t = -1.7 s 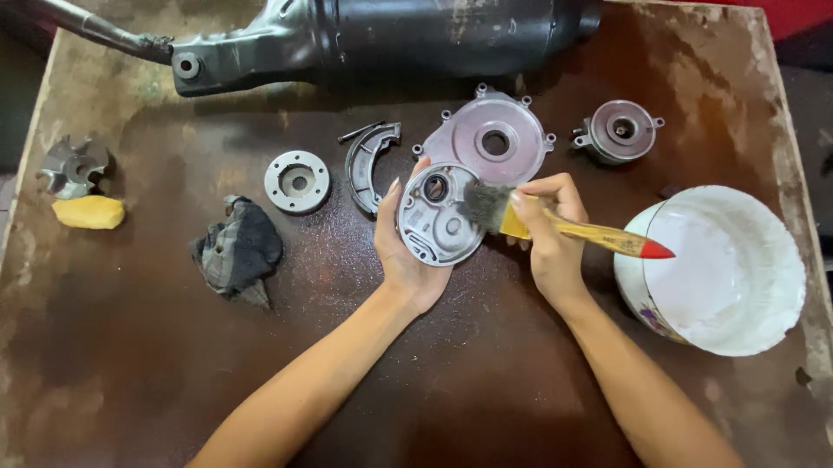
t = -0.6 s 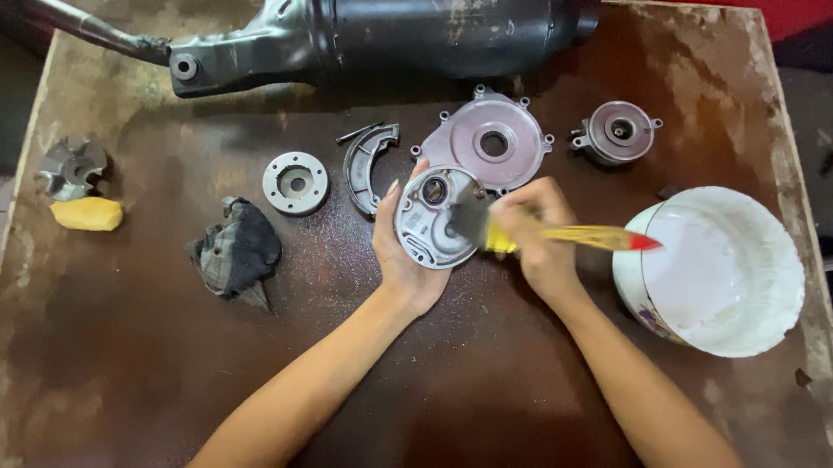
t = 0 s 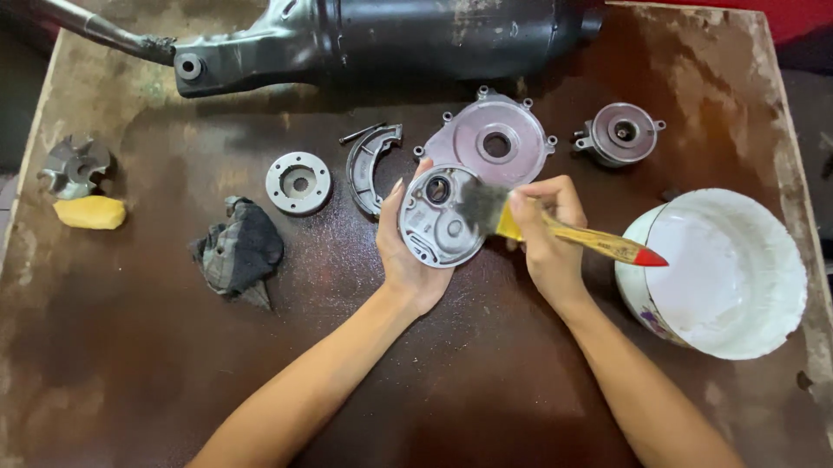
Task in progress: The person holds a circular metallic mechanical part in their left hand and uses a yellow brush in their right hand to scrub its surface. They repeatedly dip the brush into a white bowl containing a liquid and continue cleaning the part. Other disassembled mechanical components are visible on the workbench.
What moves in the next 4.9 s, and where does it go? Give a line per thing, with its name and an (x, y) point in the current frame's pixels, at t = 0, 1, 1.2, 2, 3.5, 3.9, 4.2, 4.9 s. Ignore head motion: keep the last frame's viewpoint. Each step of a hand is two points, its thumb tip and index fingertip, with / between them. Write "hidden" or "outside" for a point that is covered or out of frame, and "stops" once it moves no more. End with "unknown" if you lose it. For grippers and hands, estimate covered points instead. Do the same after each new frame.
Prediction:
round silver metal cover: (445, 217) (453, 228) (458, 224) (474, 223) (460, 215) stops
yellow paintbrush with red tip: (560, 230) (547, 265) (787, 313) (697, 257) (567, 244) (545, 264) (548, 247) (552, 251)
left hand: (396, 186)/(432, 156) (410, 182)/(464, 161) (401, 178)/(462, 158) (429, 183)/(481, 159) (421, 183)/(451, 152) (416, 182)/(445, 151) stops
right hand: (515, 199)/(518, 198) (483, 254)/(484, 243) (679, 246)/(682, 239) (596, 219)/(595, 207) (527, 206)/(529, 200) (489, 247)/(488, 237) (493, 228)/(494, 223) (496, 231)/(497, 226)

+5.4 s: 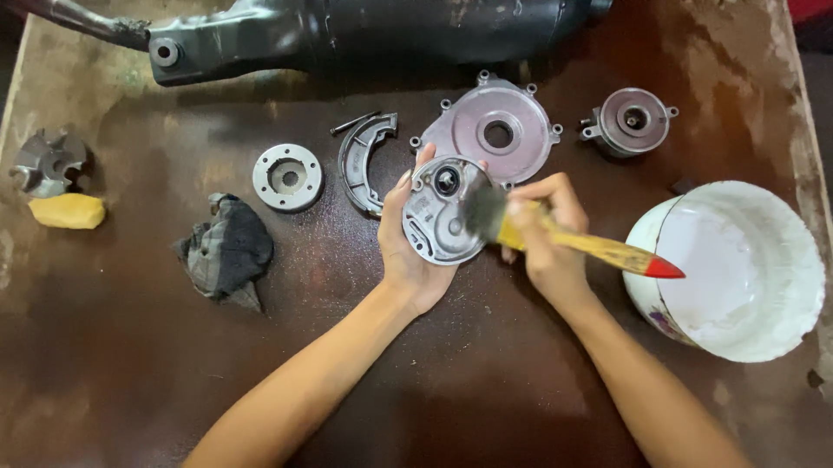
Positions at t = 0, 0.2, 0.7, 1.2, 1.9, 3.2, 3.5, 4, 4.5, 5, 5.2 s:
yellow paintbrush with red tip: (568, 238) (566, 233) (560, 231) (533, 265) (570, 234) (545, 235) (559, 239) (556, 238) (538, 260) (548, 254) (569, 231)
right hand: (515, 204)/(518, 202) (515, 201)/(518, 199) (504, 212)/(521, 209) (475, 246)/(494, 235) (521, 200)/(534, 196) (498, 205)/(504, 192) (510, 203)/(515, 197) (499, 215)/(498, 214) (479, 247)/(482, 237) (495, 219)/(497, 214) (517, 198)/(517, 195)

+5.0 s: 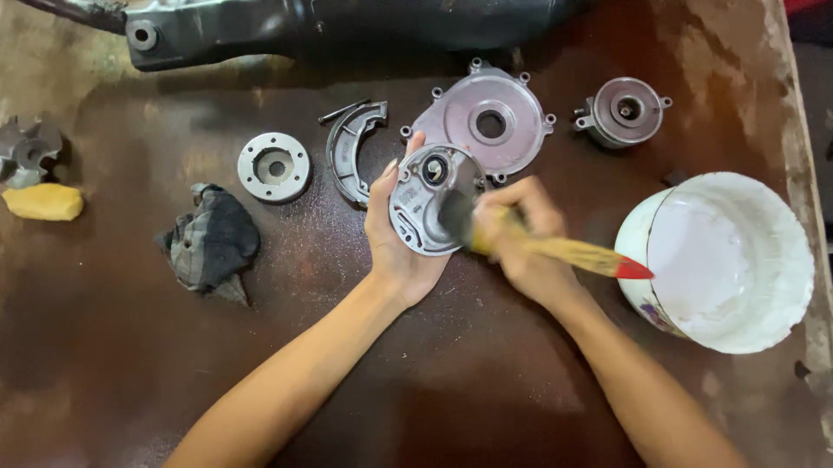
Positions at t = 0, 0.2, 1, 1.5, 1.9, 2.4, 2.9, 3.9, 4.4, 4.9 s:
yellow paintbrush with red tip: (540, 246) (561, 222) (549, 231) (535, 243) (561, 218) (543, 231) (528, 241) (535, 244) (539, 251) (554, 236)
left hand: (391, 168)/(425, 131) (397, 166)/(431, 130) (395, 168)/(431, 132) (393, 167)/(430, 131) (395, 167)/(430, 131) (399, 165)/(431, 128) (411, 168)/(440, 130) (400, 166)/(431, 129) (399, 168)/(432, 131) (389, 169)/(422, 130)
right hand: (486, 210)/(489, 206) (510, 189)/(509, 186) (493, 200)/(490, 198) (476, 227)/(481, 221) (514, 181)/(520, 180) (492, 199)/(496, 192) (472, 225)/(476, 204) (480, 222)/(482, 219) (481, 212)/(487, 203) (505, 197)/(509, 195)

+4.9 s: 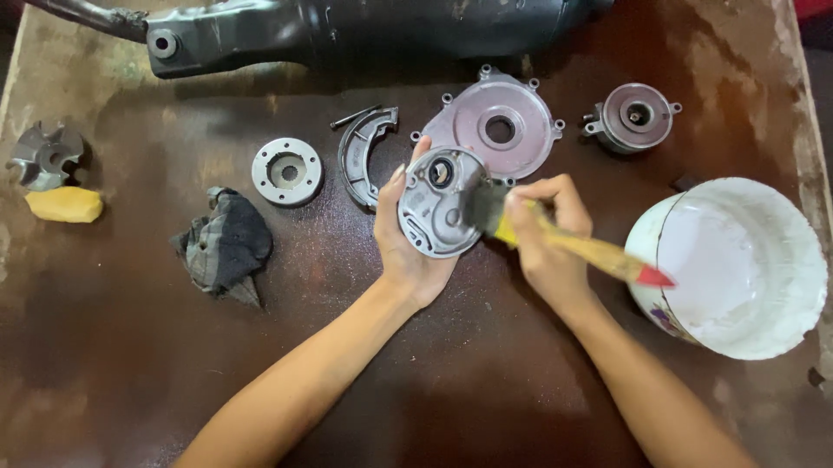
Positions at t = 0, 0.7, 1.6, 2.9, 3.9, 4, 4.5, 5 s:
round silver metal cover: (444, 203) (441, 204) (463, 206) (448, 203) stops
yellow paintbrush with red tip: (562, 241) (542, 251) (541, 242) (562, 238) (538, 255) (564, 232) (553, 238) (538, 249)
left hand: (398, 174)/(431, 135) (387, 174)/(426, 136) (425, 170)/(444, 131) (406, 168)/(439, 131) stops
right hand: (513, 202)/(518, 200) (485, 237)/(487, 232) (490, 210)/(502, 195) (515, 198)/(519, 192) (475, 241)/(475, 230) (511, 195)/(510, 191) (496, 210)/(493, 211) (477, 238)/(471, 225)

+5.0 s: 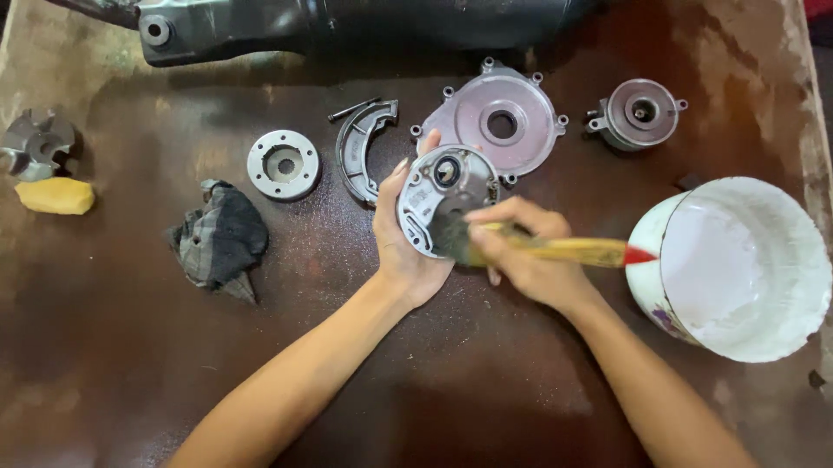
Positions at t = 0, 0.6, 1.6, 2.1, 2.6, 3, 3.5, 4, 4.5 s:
yellow paintbrush with red tip: (539, 248) (548, 243) (539, 266) (548, 258) (569, 238) (551, 247) (542, 253) (544, 256) (559, 241)
right hand: (477, 236)/(471, 223) (498, 209)/(505, 192) (472, 248)/(474, 231) (492, 218)/(498, 213) (523, 193)/(524, 190) (486, 225)/(483, 225) (474, 238)/(469, 229) (489, 220)/(495, 210) (511, 197)/(515, 188)

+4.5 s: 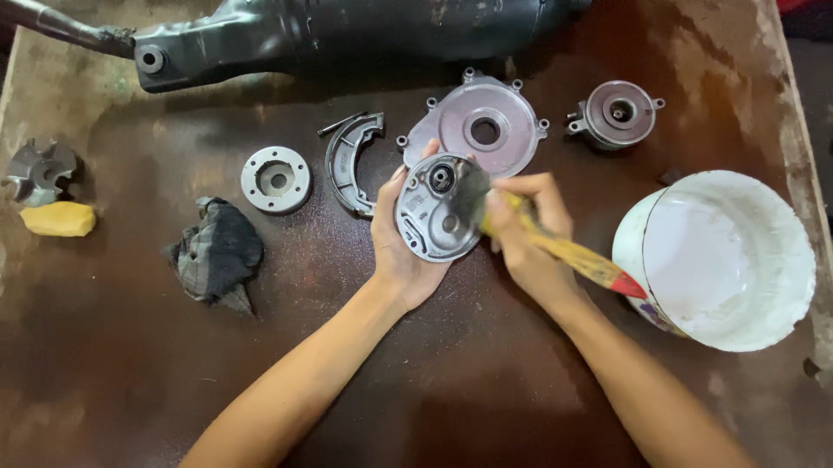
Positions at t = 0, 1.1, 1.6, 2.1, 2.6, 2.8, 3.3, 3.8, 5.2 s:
yellow paintbrush with red tip: (541, 241) (546, 247) (544, 229) (539, 235) (525, 244) (519, 238) (618, 321) (741, 253) (545, 237)
left hand: (397, 171)/(437, 139) (395, 172)/(436, 140) (396, 170)/(438, 139) (395, 170)/(439, 140) (392, 171)/(435, 139) (397, 167)/(439, 133) (381, 165)/(433, 140) (394, 167)/(456, 140) (414, 182)/(450, 146)
right hand: (493, 200)/(497, 191) (492, 202)/(499, 194) (498, 194)/(498, 187) (484, 208)/(479, 205) (464, 228)/(459, 209) (463, 225)/(457, 203) (521, 274)/(523, 249) (693, 242)/(683, 238) (502, 178)/(504, 170)

